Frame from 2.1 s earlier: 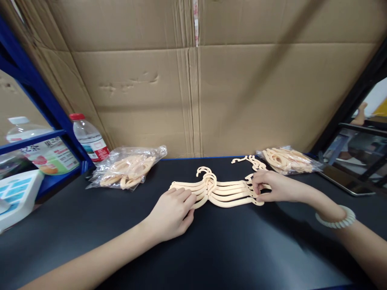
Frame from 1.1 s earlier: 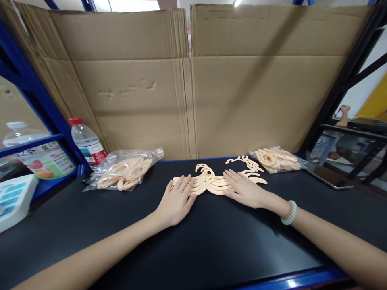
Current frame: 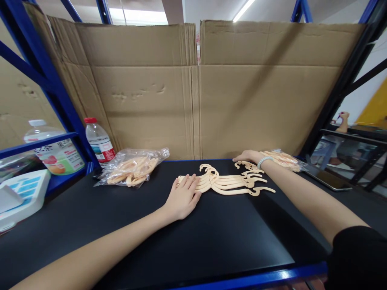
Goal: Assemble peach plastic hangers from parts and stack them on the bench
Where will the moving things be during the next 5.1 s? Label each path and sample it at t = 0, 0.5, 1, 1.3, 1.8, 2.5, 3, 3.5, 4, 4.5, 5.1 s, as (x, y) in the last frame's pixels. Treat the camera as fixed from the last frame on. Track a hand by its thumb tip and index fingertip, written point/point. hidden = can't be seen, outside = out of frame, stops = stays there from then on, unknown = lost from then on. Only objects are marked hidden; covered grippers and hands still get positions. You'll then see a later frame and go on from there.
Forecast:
peach plastic hanger: (211, 187) (211, 187) (211, 186) (213, 183) (214, 181) (213, 180) (213, 180) (213, 180) (213, 179) (210, 176) (225, 169)
peach plastic hanger: (211, 183) (211, 183) (211, 182) (213, 179) (214, 176) (210, 175) stops
peach hanger end piece: hidden hidden hidden hidden hidden (243, 160) (239, 156) (201, 196) (179, 180) (177, 178) (176, 177)
left hand: (200, 192)/(199, 179) (200, 192)/(199, 179) (200, 192)/(200, 179) (202, 187)/(201, 176) (203, 185)/(205, 172) (195, 200)/(208, 205) (203, 204)/(210, 199) (210, 202)/(212, 191) (193, 182)/(189, 187) (191, 182)/(187, 184) (188, 179)/(184, 181)
right hand: (233, 161)/(241, 162) (236, 164)/(236, 160) (239, 158)/(238, 156) (223, 188)/(225, 171) (237, 165)/(233, 158) (258, 162)/(257, 165) (251, 155)/(250, 157) (214, 195)/(215, 195) (227, 184)/(228, 186) (224, 180)/(225, 183) (231, 178)/(231, 177)

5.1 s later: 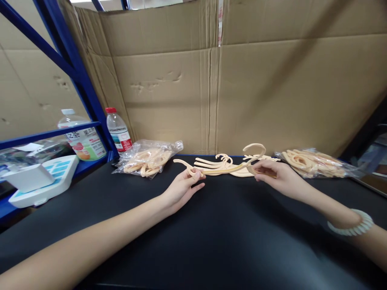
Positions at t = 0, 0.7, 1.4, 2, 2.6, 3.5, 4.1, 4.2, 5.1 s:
peach plastic hanger: (247, 164) (249, 166) (250, 167) (247, 165) (251, 167) (248, 166) (241, 162) (241, 161) (239, 163)
peach hanger end piece: (190, 169) (192, 170) (192, 171) (191, 171) (190, 170) (192, 171) (188, 171) (187, 172) (185, 183)
left hand: (202, 172)/(199, 174) (202, 173)/(200, 174) (205, 181)/(196, 178) (201, 176)/(196, 177) (199, 175)/(194, 176) (201, 185)/(195, 179) (201, 180)/(197, 175) (199, 178)/(199, 174) (228, 225)/(240, 227)

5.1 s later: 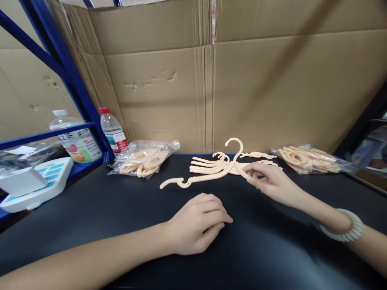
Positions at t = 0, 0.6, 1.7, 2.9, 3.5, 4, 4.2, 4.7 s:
peach plastic hanger: (234, 162) (230, 189) (231, 185) (227, 179) stops
peach hanger end piece: (181, 183) (175, 201) (189, 177) (178, 185) (179, 179) stops
left hand: (223, 224)/(236, 225) (221, 227)/(232, 221) (213, 207)/(215, 185) (221, 221)/(231, 207) stops
right hand: (247, 177)/(243, 176) (252, 198)/(252, 199) (269, 194)/(270, 194) (260, 189)/(266, 189) (257, 187)/(265, 187) (271, 164)/(267, 166) (275, 158)/(268, 160) (272, 160)/(260, 158)

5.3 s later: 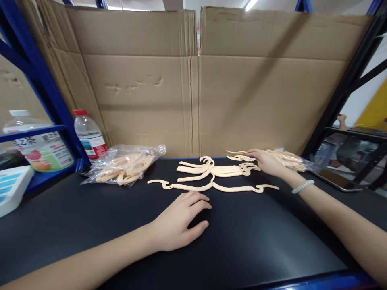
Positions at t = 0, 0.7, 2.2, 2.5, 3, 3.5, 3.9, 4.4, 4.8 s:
peach plastic hanger: (210, 171) (210, 171) (223, 159) (229, 162) (228, 168) (223, 168) (225, 166) (227, 174) (224, 173)
peach hanger end piece: (241, 153) (195, 190) (168, 178) (167, 175) (171, 177) (169, 179) stops
left hand: (205, 224)/(214, 212) (202, 195)/(203, 186) (188, 179)/(185, 182) (184, 176)/(183, 178) (187, 180)/(184, 182) (182, 184)/(178, 184) (184, 186)/(177, 185) (183, 190)/(177, 188) (182, 189)/(176, 185)
right hand: (257, 160)/(243, 156) (223, 196)/(212, 193) (241, 171)/(239, 169) (243, 174)/(242, 174) (241, 177)/(242, 176) (239, 179)/(240, 179) (241, 178)/(241, 177) (240, 180)/(240, 178) (240, 181)/(239, 179)

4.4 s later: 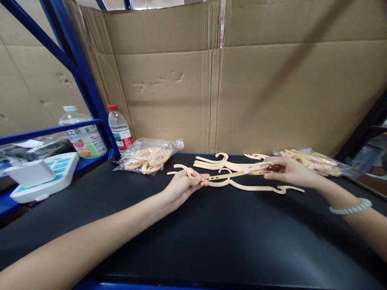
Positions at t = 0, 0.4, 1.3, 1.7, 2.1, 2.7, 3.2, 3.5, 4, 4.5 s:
peach plastic hanger: (247, 170) (245, 168) (238, 159) (235, 153) (236, 152) (230, 186) (231, 184) stops
peach hanger end piece: (190, 172) (188, 172) (184, 169) (183, 167) (184, 167) (180, 187) (181, 185) (183, 184) stops
left hand: (202, 181)/(197, 179) (201, 181)/(196, 176) (198, 175)/(192, 174) (195, 169)/(193, 169) (222, 198)/(217, 199) (222, 201)/(219, 202) (221, 201)/(220, 204) stops
right hand: (262, 177)/(260, 175) (261, 178)/(259, 176) (261, 179)/(259, 179) (259, 174)/(259, 175) (259, 175)/(258, 176) (260, 191)/(257, 190) (260, 193)/(259, 190) (261, 192)/(259, 189) (268, 164)/(277, 186) (273, 167)/(275, 186)

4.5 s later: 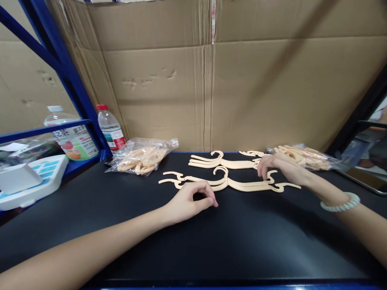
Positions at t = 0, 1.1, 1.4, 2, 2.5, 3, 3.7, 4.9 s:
peach plastic hanger: (220, 163) (220, 163) (220, 163) (220, 163) (220, 163) (220, 162) (234, 150) (235, 162)
peach hanger end piece: hidden (256, 152) (254, 152) (239, 147) (206, 182) (200, 174) (177, 161) (180, 165)
left hand: (216, 200)/(215, 204) (216, 199)/(215, 203) (214, 199)/(214, 204) (214, 196)/(215, 194) (215, 186)/(215, 194) (211, 178)/(206, 186) (195, 164)/(190, 165) (192, 173)/(186, 170)
right hand: (266, 163)/(268, 182) (264, 151)/(263, 153) (254, 152)/(255, 149) (239, 152)/(238, 154) (223, 182)/(226, 185) (246, 166)/(246, 168) (253, 163)/(254, 163) (254, 165)/(254, 163)

